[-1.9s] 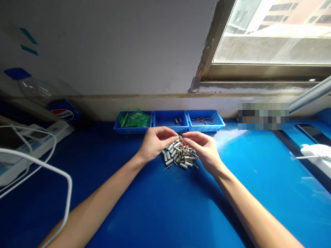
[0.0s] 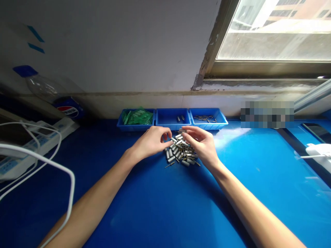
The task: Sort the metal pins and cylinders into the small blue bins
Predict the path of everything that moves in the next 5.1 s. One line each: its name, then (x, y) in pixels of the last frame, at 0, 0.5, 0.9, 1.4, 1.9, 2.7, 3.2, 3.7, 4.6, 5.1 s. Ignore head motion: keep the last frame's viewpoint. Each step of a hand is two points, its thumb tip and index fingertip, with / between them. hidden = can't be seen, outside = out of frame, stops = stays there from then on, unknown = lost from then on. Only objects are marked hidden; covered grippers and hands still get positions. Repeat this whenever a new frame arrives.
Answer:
silver metal cylinder with pin: hidden (166, 142) (165, 136) (180, 136) (180, 135) hidden hidden hidden hidden hidden
silver metal cylinder with pin: hidden hidden hidden hidden hidden (171, 140) (182, 133) (182, 136) hidden hidden
left hand: (174, 143)/(172, 140) (165, 145)/(168, 143) (167, 138)/(171, 135) (183, 137)/(178, 134) (182, 140)/(176, 136) (171, 144)/(173, 141) (184, 136)/(179, 135) (186, 135)/(179, 140) (171, 140)/(176, 136) (172, 137)/(172, 138)
right hand: (182, 134)/(181, 128) (186, 135)/(185, 130) (186, 136)/(184, 131) (182, 140)/(181, 135) (183, 137)/(182, 133) (186, 136)/(184, 129) (185, 137)/(183, 132) (185, 138)/(183, 134) (190, 133)/(189, 125) (190, 133)/(188, 127)

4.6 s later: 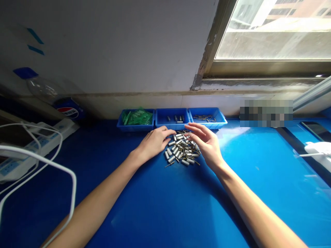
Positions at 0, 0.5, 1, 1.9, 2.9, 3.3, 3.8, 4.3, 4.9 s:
silver metal cylinder with pin: hidden (174, 135) (181, 135) hidden hidden hidden hidden hidden hidden
silver metal cylinder with pin: hidden hidden hidden (172, 140) (179, 136) hidden hidden hidden hidden
silver metal cylinder with pin: hidden hidden hidden hidden hidden (169, 151) (170, 148) (178, 135) (180, 131)
left hand: (170, 139)/(176, 136) (172, 137)/(172, 137) (182, 138)/(178, 136) (169, 142)/(172, 140) (181, 140)/(176, 136) (171, 153)/(171, 147) (168, 149)/(170, 146) (178, 137)/(175, 133) (174, 142)/(172, 142)
right hand: (190, 133)/(189, 125) (189, 133)/(188, 126) (185, 137)/(183, 134) (185, 135)/(184, 129) (183, 139)/(181, 136) (184, 138)/(183, 124) (184, 138)/(182, 131) (182, 140)/(181, 133) (182, 139)/(182, 130)

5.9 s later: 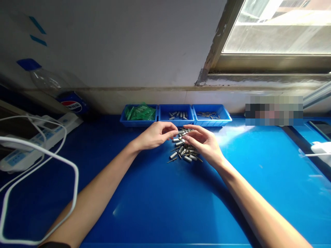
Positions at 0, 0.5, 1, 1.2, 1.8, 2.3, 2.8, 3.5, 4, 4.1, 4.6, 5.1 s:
left hand: (181, 133)/(179, 136) (177, 133)/(177, 137) (178, 159)/(171, 152) (177, 158)/(170, 152) (182, 156)/(173, 150) (182, 157)/(174, 151) (174, 163)/(171, 152) (165, 154)/(168, 152) (168, 152)/(171, 150) (168, 151)/(172, 149) (176, 138)/(178, 135) (178, 146)/(177, 141)
right hand: (185, 137)/(184, 128) (186, 136)/(185, 128) (189, 133)/(188, 127) (210, 124)/(207, 119) (265, 121)/(273, 106) (265, 120)/(272, 106) (264, 117)/(274, 101) (191, 130)/(190, 128) (192, 132)/(191, 130) (192, 132)/(191, 130) (185, 139)/(184, 132) (198, 127)/(199, 120)

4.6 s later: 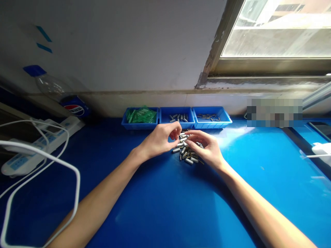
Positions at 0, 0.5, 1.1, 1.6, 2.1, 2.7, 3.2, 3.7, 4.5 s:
left hand: (178, 140)/(179, 138) (179, 148)/(179, 144) (178, 144)/(179, 139) (186, 141)/(178, 132) (183, 141)/(183, 136) (175, 149)/(175, 146) (176, 149)/(175, 149) (174, 147)/(172, 149) (181, 143)/(181, 138)
right hand: (187, 142)/(185, 134) (199, 130)/(200, 122) (194, 135)/(192, 130) (188, 140)/(186, 132) (187, 141)/(185, 137) (192, 133)/(189, 132) (193, 134)/(190, 133) (193, 135)/(190, 133) (186, 141)/(184, 139)

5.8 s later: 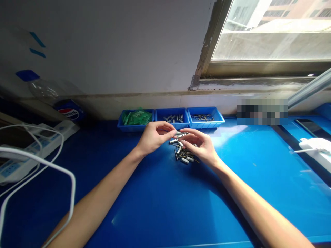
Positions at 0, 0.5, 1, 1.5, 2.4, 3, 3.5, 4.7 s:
silver metal cylinder with pin: hidden (175, 141) (174, 140) (178, 133) hidden hidden hidden hidden
left hand: (179, 133)/(176, 132) (174, 139)/(173, 140) (173, 141)/(171, 142) (182, 136)/(175, 132) (175, 145)/(179, 145) (173, 141)/(173, 144) (178, 138)/(176, 136) (172, 137)/(173, 138)
right hand: (182, 141)/(180, 132) (184, 136)/(183, 131) (188, 133)/(187, 126) (186, 136)/(185, 128) (185, 138)/(185, 121) (187, 135)/(186, 126) (184, 139)/(181, 132) (189, 134)/(190, 127)

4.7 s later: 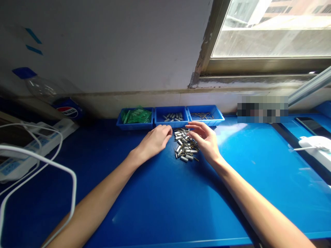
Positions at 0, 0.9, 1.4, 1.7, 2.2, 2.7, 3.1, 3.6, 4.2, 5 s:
left hand: (171, 135)/(172, 137) (182, 142)/(176, 145) (177, 149)/(177, 148) (176, 144)/(176, 145) (179, 134)/(176, 133) (178, 143)/(179, 143) (175, 150)/(174, 153) (177, 134)/(177, 133) (179, 141)/(177, 139) (179, 148)/(178, 147)
right hand: (188, 132)/(189, 125) (186, 131)/(186, 129) (190, 129)/(191, 121) (190, 129)/(191, 123) (185, 136)/(183, 129) (189, 129)/(189, 126) (193, 128)/(196, 116) (190, 131)/(190, 123) stops

